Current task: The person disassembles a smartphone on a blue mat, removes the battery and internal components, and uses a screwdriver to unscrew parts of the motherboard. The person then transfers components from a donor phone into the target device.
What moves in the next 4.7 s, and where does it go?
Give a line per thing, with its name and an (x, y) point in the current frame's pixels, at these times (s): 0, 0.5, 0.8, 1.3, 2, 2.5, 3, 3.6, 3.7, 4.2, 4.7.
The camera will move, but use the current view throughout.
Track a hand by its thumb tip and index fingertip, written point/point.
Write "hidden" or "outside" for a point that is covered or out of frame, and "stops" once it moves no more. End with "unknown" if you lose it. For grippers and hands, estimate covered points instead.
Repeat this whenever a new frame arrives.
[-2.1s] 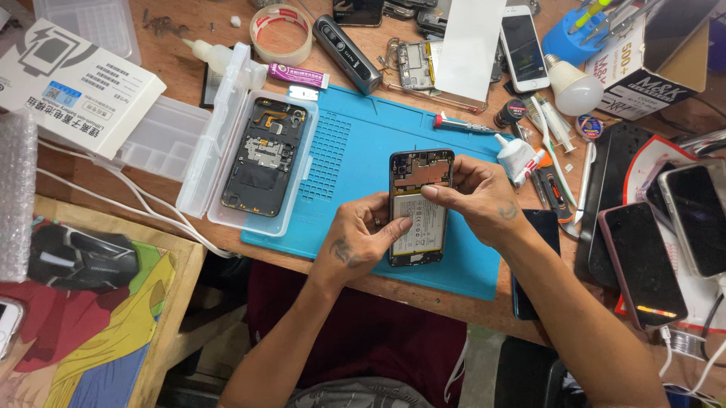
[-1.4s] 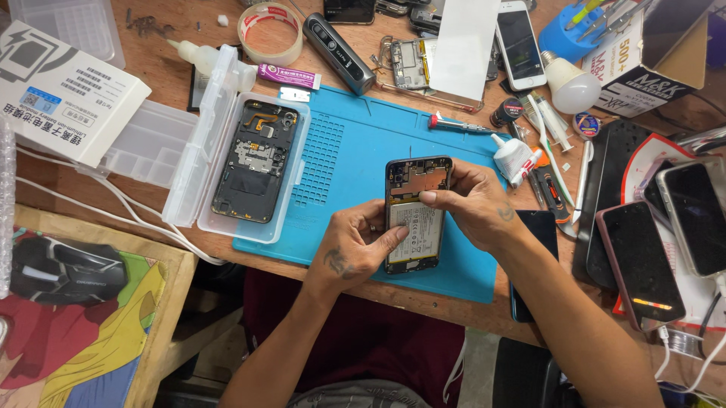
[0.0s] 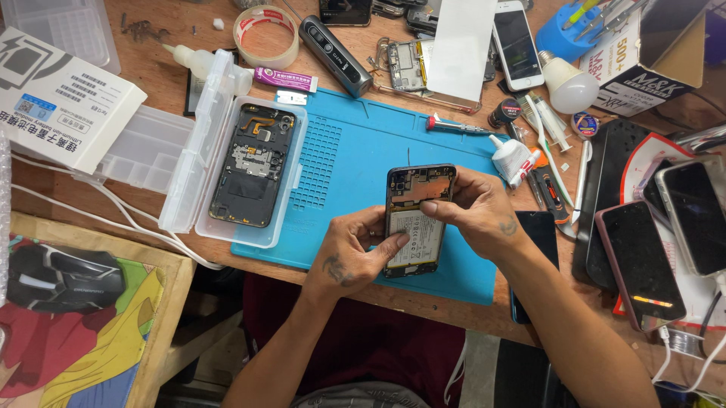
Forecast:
left hand: (407, 239)/(411, 215) (406, 240)/(411, 216) (408, 241)/(412, 217) (408, 242)/(412, 218) (405, 239)/(407, 216) (405, 239)/(408, 216) (407, 242)/(410, 219) (390, 212)/(405, 227) (384, 208)/(404, 221) (391, 200)/(398, 231) (393, 201)/(390, 236)
right hand: (429, 209)/(423, 189) (431, 213)/(421, 186) (431, 213)/(422, 188) (431, 211)/(423, 192) (432, 206)/(428, 189) (429, 202)/(425, 186) (413, 204)/(420, 169) (413, 206)/(420, 172) (412, 206)/(418, 170) (411, 208)/(420, 170) (412, 212)/(421, 172)

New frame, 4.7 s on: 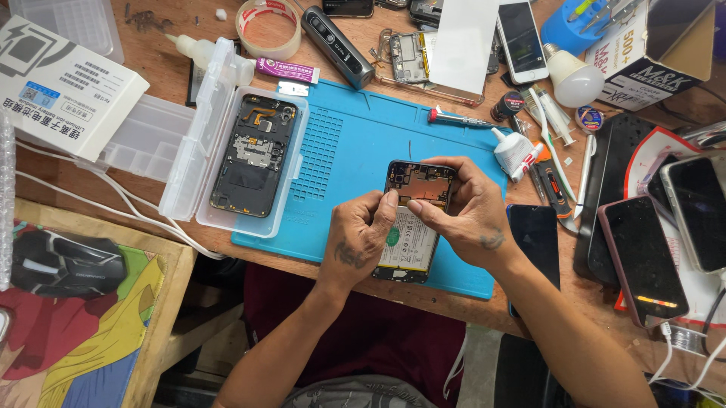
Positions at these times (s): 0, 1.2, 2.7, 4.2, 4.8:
opened smartphone with exposed battery: (412, 223) (410, 205) (418, 221) (420, 231) (417, 234)
black and silver motherboard cover plate: (253, 155) (253, 155) hidden (251, 186) (405, 170)
left hand: (394, 194)/(392, 229) (403, 201)/(407, 202) (257, 160)/(261, 131) (256, 182)/(256, 176) (375, 178)/(384, 173)
right hand: (413, 206)/(423, 166) (421, 230)/(439, 156) (428, 262)/(427, 180) (421, 270)/(418, 192) (424, 264)/(421, 198)

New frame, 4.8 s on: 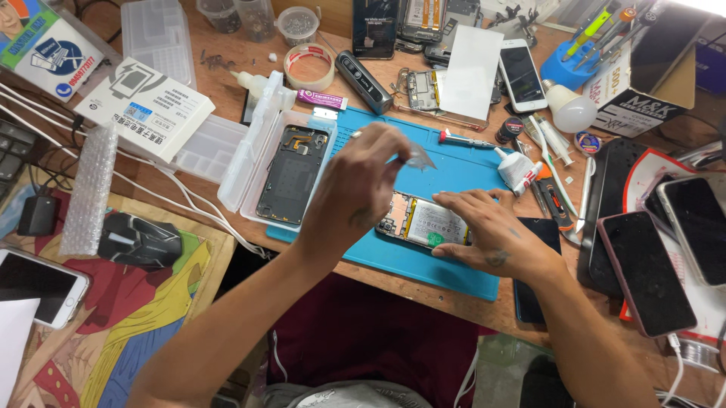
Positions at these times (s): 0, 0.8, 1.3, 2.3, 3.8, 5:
opened smartphone with exposed battery: (429, 223) (424, 222) (424, 222) (420, 209) (416, 210) (414, 211)
black and silver motherboard cover plate: (416, 158) (418, 201) (410, 204) (403, 205) (400, 208) (401, 214)
left hand: (393, 165)/(400, 160) (392, 215)/(400, 206) (371, 197)/(376, 190) (382, 203)/(382, 193) (386, 216)/(390, 197) (378, 204)/(375, 204)
right hand: (435, 254)/(434, 197) (422, 189)/(414, 172) (411, 200)/(411, 185) (400, 211)/(405, 185) (407, 223)/(407, 202) (415, 204)/(421, 201)

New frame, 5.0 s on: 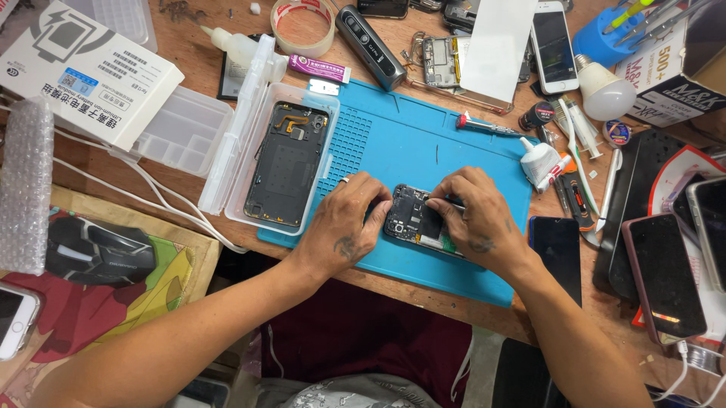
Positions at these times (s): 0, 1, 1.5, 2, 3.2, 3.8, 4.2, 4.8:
black and silver motherboard cover plate: (414, 215) (416, 213) (418, 215) (412, 214) (473, 191) (465, 190) (464, 191) (447, 199)
left hand: (388, 204)/(384, 203) (398, 214)/(396, 203) (397, 207)/(392, 197) (382, 199)/(387, 196) (380, 192)/(386, 189) (403, 202)/(396, 203) (402, 189)/(391, 197) (357, 174)/(370, 139)
right hand: (431, 204)/(436, 199) (417, 215)/(423, 189) (431, 207)/(435, 199) (422, 226)/(428, 193) (494, 173)/(496, 170) (486, 175)/(488, 170) (485, 175)/(487, 170) (467, 186)/(469, 182)

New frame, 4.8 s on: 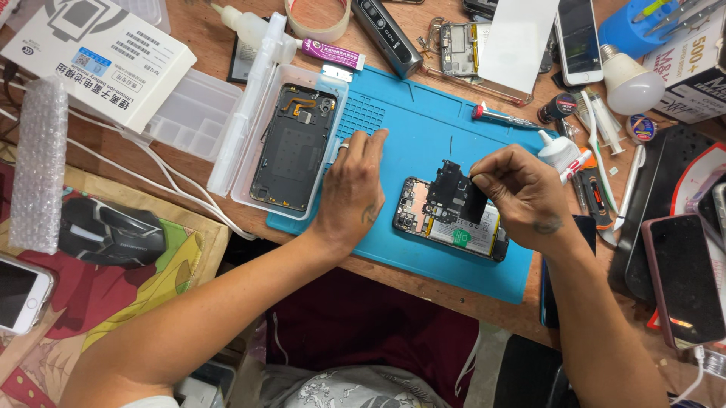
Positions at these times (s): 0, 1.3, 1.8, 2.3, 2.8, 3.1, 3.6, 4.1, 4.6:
black and silver motherboard cover plate: (455, 194) (432, 193) (442, 184) (443, 204) (428, 209) (425, 210) (419, 209) stops
left hand: (365, 166)/(379, 130) (376, 176)/(384, 170) (373, 175)/(381, 165) (387, 193)/(386, 190) (380, 202)/(387, 198) (384, 200)/(387, 196) (398, 209)/(388, 202) (401, 215)/(390, 198) (400, 214)/(412, 197)
right hand: (476, 181)/(478, 177) (464, 206)/(469, 208) (467, 190)/(477, 176) (461, 191)/(462, 181) (446, 197)/(448, 188) (443, 196)/(444, 189) (429, 204)/(438, 190) (421, 213)/(436, 192) (422, 220)/(423, 201)

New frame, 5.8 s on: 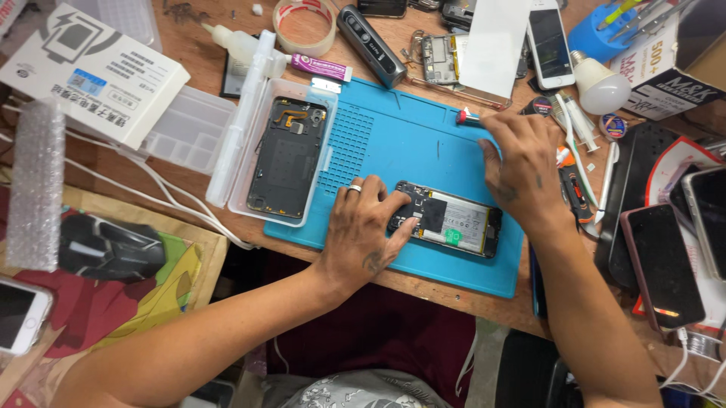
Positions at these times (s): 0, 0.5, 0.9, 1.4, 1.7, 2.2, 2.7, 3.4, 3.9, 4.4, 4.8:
red-capped precision screwdriver: (482, 121) (482, 126) (441, 115) (424, 116) (362, 123) (331, 126) (335, 126) (378, 120) (499, 155) (490, 169) (479, 182)
left hand: (415, 223)/(403, 204) (409, 218)/(397, 211) (405, 218)/(399, 199) (393, 239)/(390, 238) (389, 221)/(383, 218) (395, 234)/(390, 233) (398, 234)/(393, 229) (397, 225)/(388, 226) (382, 213)/(387, 200) (407, 226)/(412, 206) (405, 225)/(411, 209)
right hand: (483, 142)/(484, 118) (490, 135)/(489, 125) (430, 117)/(442, 113) (410, 118)/(439, 103) (355, 127)/(367, 83) (329, 132)/(325, 92) (332, 133)/(329, 94) (377, 127)/(391, 81) (494, 163)/(529, 116) (480, 175)/(507, 131) (471, 188)/(491, 141)

